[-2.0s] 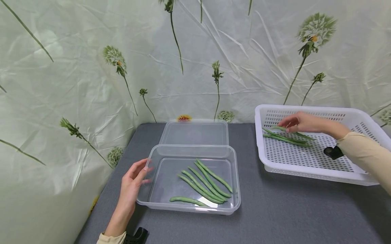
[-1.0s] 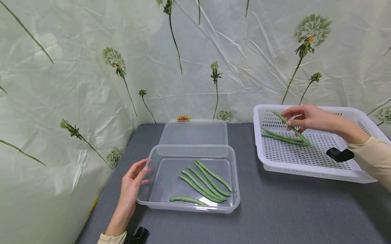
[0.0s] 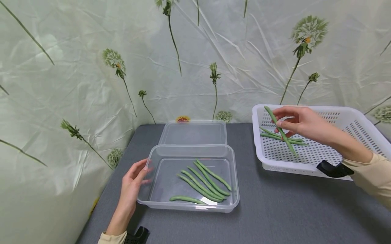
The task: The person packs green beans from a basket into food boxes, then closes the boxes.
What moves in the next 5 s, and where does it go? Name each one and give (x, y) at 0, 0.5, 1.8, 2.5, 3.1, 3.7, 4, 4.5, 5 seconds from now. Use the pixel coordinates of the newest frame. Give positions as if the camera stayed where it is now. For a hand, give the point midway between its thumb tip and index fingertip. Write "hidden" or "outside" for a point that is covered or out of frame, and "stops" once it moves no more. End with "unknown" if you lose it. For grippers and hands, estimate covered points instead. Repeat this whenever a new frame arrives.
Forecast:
green bean: (280, 130) (264, 138) (208, 175) (202, 187) stops
right hand: (273, 120) (257, 126) (197, 167) (196, 171) (207, 162) (254, 141) (268, 132) (276, 128) (275, 134)

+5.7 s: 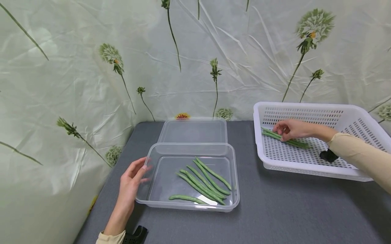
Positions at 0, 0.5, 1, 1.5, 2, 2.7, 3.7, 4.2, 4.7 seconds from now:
green bean: (284, 138) (288, 134) (294, 126) (294, 124) (283, 125) (254, 132) (211, 159) (205, 167) (203, 179)
right hand: (277, 137) (282, 132) (287, 123) (288, 118) (279, 121) (251, 130) (205, 155) (201, 168) (202, 165)

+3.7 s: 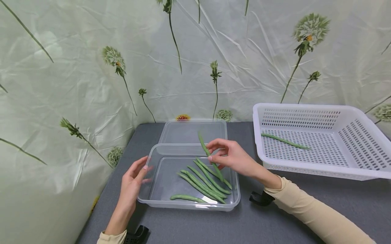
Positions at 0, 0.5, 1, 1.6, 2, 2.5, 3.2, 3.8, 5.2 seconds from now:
green bean: (211, 158) (206, 167) (204, 179) stops
green bean: (286, 141) (286, 141) (286, 141) (286, 141) (286, 141) (286, 141) (286, 141) (285, 141) (290, 129)
right hand: (206, 155) (202, 167) (203, 164) (229, 155) (260, 143) (273, 129) (273, 132) (274, 139) (282, 120)

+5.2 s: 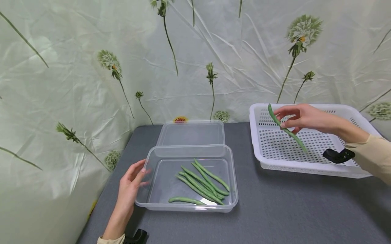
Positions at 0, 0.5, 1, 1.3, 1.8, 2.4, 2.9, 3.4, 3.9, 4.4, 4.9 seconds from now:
green bean: (285, 129) (279, 131) (254, 145) (232, 156) (205, 174) (207, 182) stops
clear plastic lid: (191, 135) (191, 135) (191, 135) (191, 135) (191, 135) (191, 135) (191, 135) (191, 135) (191, 133) (190, 123) (185, 117)
left hand: (142, 165) (143, 165) (143, 165) (142, 165) (142, 165) (142, 165) (137, 158) (149, 144) (154, 146) (152, 138) (146, 132)
right hand: (278, 120) (273, 121) (251, 134) (226, 145) (199, 171) (203, 161) (218, 139) (227, 136) (225, 137) (226, 131) (226, 131)

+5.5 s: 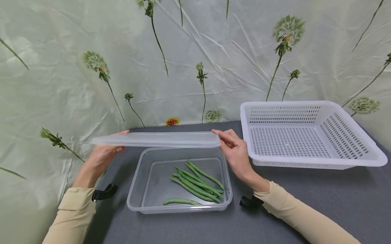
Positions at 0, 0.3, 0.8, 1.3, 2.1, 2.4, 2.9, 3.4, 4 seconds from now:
clear plastic lid: (160, 139) (168, 162) (179, 173) (180, 175) (183, 175) (182, 175) (182, 174) (183, 176) hidden
left hand: (123, 139) (122, 146) (137, 159) (138, 162) (160, 172) (165, 172) (167, 155) (168, 174) unknown
right hand: (213, 136) (214, 147) (219, 154) (220, 154) (206, 155) (192, 153) (191, 164) unknown

